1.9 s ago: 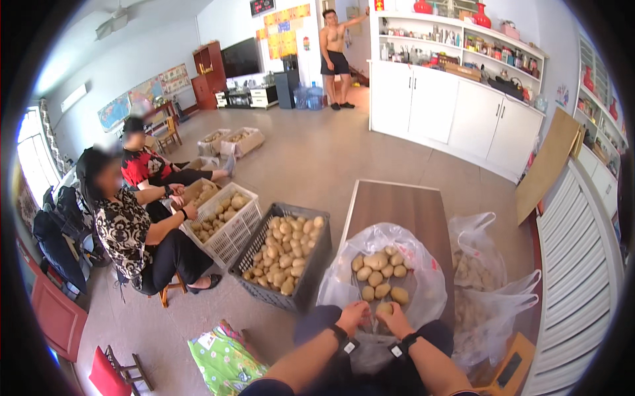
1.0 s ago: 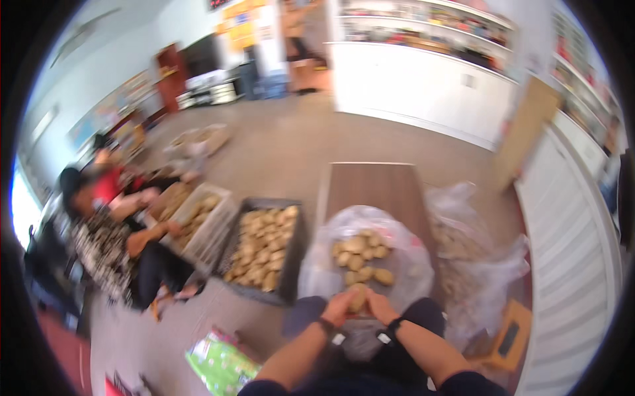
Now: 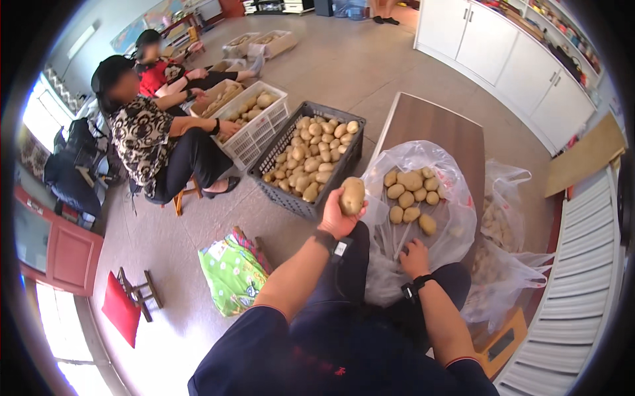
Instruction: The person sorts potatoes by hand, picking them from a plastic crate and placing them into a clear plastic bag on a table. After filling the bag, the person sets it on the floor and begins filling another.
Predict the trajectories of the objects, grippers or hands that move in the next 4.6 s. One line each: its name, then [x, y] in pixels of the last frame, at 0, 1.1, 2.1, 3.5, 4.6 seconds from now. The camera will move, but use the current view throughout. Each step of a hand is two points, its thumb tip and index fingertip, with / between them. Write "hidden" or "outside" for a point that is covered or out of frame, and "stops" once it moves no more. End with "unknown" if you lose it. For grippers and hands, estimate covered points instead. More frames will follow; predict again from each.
oval yellow potato: [428, 225] [423, 229] [409, 240] [381, 226] [357, 203]
small yellow potato: [396, 214] [396, 214] [396, 214] [396, 214] [411, 232]
left hand: [342, 186]/[357, 184] [354, 188]/[360, 189] [384, 211]/[388, 213] [381, 211]/[389, 214] [351, 188]/[359, 190]
right hand: [402, 252]/[406, 242] [409, 240]/[416, 228] [408, 247]/[414, 233] [388, 223]/[391, 209] [401, 239]/[405, 226]

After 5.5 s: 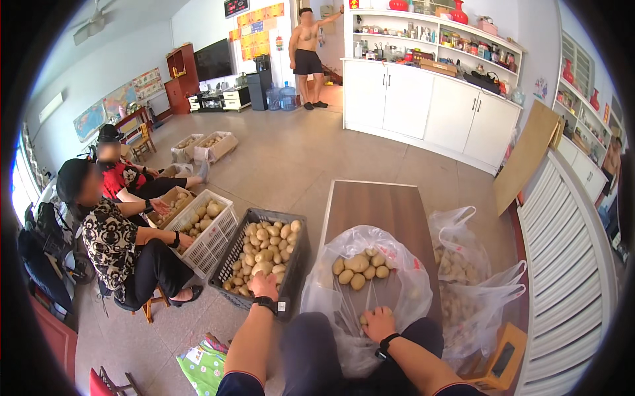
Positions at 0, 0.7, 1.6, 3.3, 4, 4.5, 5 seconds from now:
small yellow potato: hidden hidden hidden [366, 323] [356, 309] [336, 304] [295, 290]
left hand: [274, 272]/[265, 270] [345, 301]/[349, 303] [354, 306]/[357, 310] [270, 274]/[273, 273] [340, 292]/[342, 292] [330, 290]/[338, 293] [307, 285]/[299, 282]
right hand: [364, 324]/[367, 313] [364, 325]/[364, 313] [351, 317]/[354, 308] [368, 325]/[372, 315] [358, 297]/[353, 309] [353, 305]/[356, 309] [371, 333]/[382, 325]

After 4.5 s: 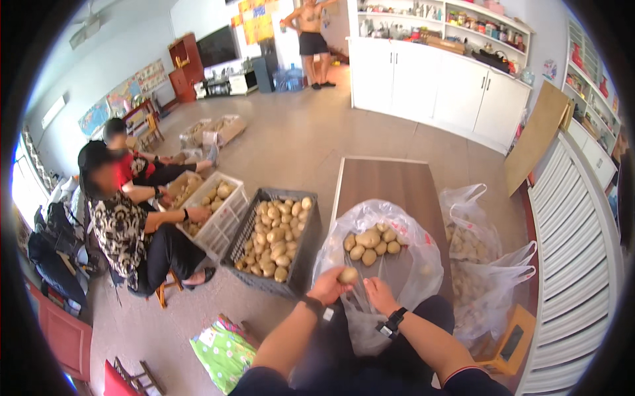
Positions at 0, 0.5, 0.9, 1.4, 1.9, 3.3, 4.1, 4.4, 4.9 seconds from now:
small yellow potato: [348, 275] [315, 258] hidden hidden hidden hidden hidden hidden hidden
left hand: [342, 264]/[351, 266] [320, 259]/[312, 256] [276, 255]/[281, 255] [331, 258]/[335, 258] [332, 260]/[335, 259] stops
right hand: [366, 279]/[368, 283] [384, 308]/[394, 301] [363, 315]/[380, 310] [375, 309]/[380, 309] [375, 304]/[382, 304] [374, 311]/[379, 310] [375, 312]/[377, 312] [373, 317]/[377, 317] [372, 324]/[373, 324]

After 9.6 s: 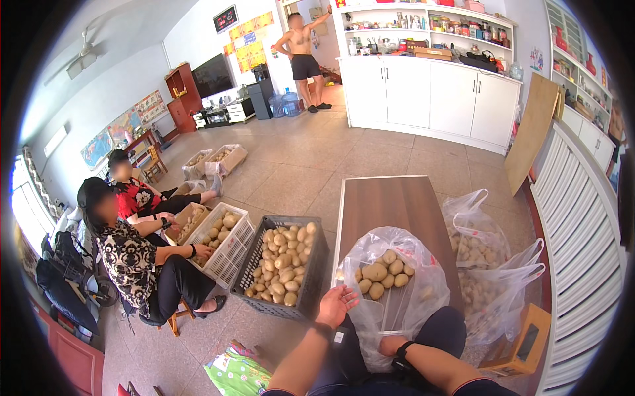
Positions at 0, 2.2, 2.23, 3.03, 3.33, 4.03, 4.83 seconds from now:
left hand: [340, 285]/[346, 284] [337, 286]/[343, 285] [339, 285]/[345, 284] [333, 279]/[338, 279] [333, 281]/[336, 283] [356, 286]/[359, 287] [348, 285]/[350, 284]
right hand: [381, 345]/[383, 346] outside outside/[474, 395] [379, 301]/[380, 292] [377, 294]/[376, 290] [370, 291]/[364, 277] [368, 300]/[360, 293]

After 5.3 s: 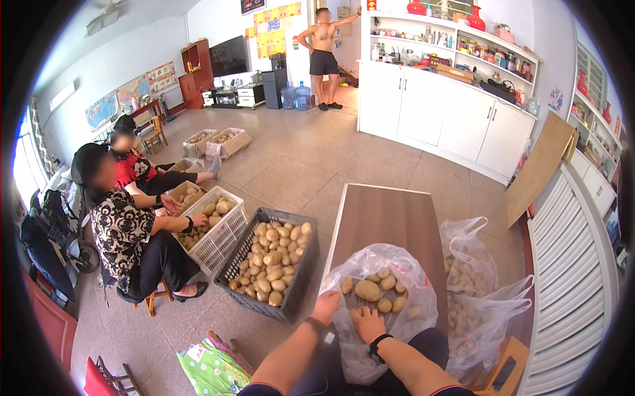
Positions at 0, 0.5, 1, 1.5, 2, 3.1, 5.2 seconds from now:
round yellow potato: hidden hidden [381, 305] [351, 303] [339, 298] [333, 287] hidden
small oval potato: hidden hidden hidden [360, 324] [360, 326] [362, 339] hidden
left hand: [339, 291]/[342, 292] [341, 291]/[343, 291] [344, 289]/[346, 289] [350, 292]/[352, 294] [334, 286]/[340, 287] [325, 280]/[333, 278] [330, 291]/[331, 287]
right hand: [357, 322]/[354, 309] [363, 329]/[363, 316] [377, 306]/[382, 305] [351, 303]/[346, 307] [356, 310]/[353, 314] [357, 344]/[356, 334] [352, 348]/[352, 338]

